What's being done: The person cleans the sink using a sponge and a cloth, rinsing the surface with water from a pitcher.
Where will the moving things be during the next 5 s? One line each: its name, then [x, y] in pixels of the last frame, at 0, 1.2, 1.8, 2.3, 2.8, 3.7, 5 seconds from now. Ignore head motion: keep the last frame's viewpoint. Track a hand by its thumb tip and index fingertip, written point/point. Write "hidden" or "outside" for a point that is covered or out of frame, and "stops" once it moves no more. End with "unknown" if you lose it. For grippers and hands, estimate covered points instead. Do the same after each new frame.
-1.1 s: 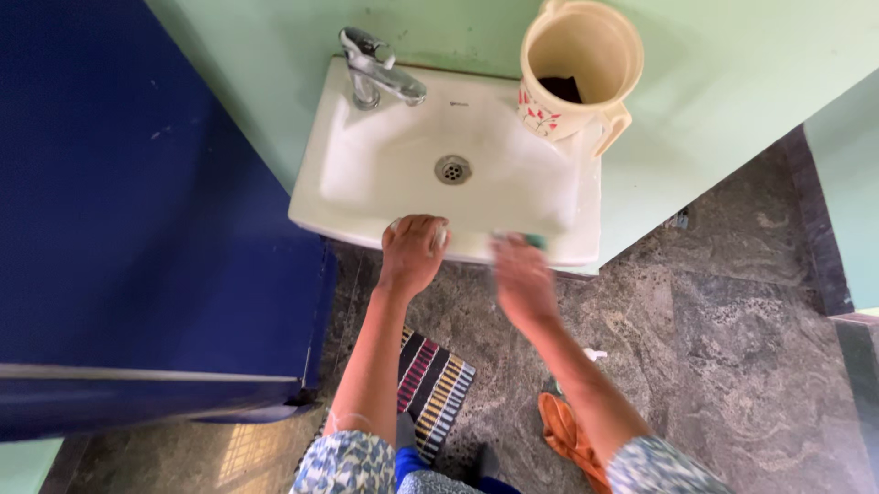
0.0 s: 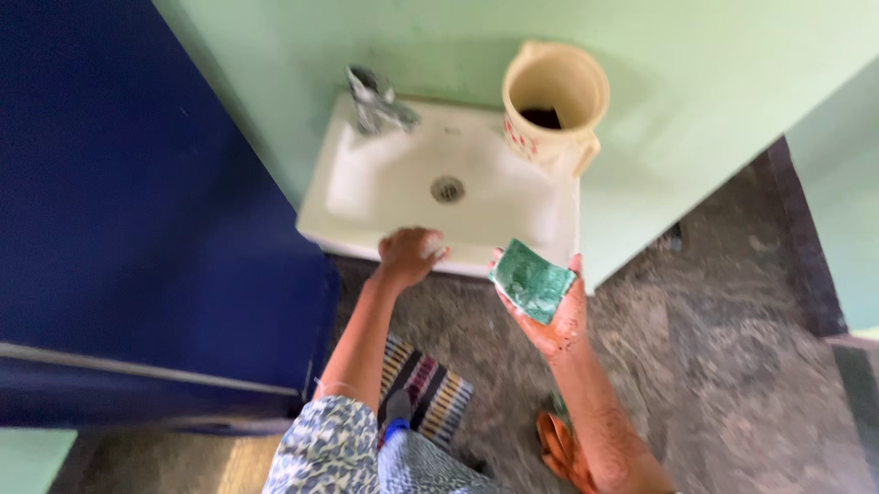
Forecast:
green scrub sponge: [532, 281] [420, 207] [426, 203] [415, 199] [408, 198] [420, 198] [415, 186]
chrome tap lever: [367, 84] [378, 122] [373, 113] stops
left hand: [446, 254]/[439, 241] [386, 101]/[382, 73] [410, 185]/[426, 188] [408, 185]/[420, 181] [401, 169]/[424, 172] [410, 187]/[420, 180] [402, 173]/[415, 183]
right hand: [581, 255]/[515, 249] [414, 183]/[414, 194] [413, 170]/[413, 178] [409, 173]/[406, 166] [407, 177]/[404, 183] [418, 154]/[418, 162] [433, 189]/[429, 181]

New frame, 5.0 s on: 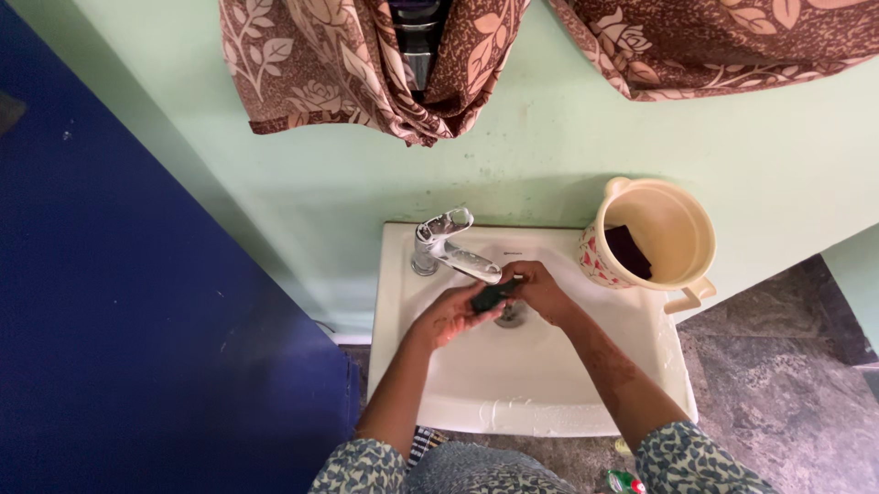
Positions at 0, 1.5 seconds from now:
green scrub sponge: [492, 295] [513, 322]
left hand: [482, 288]/[493, 294] [516, 314]/[511, 327]
right hand: [507, 294]/[503, 286] [529, 322]/[517, 304]

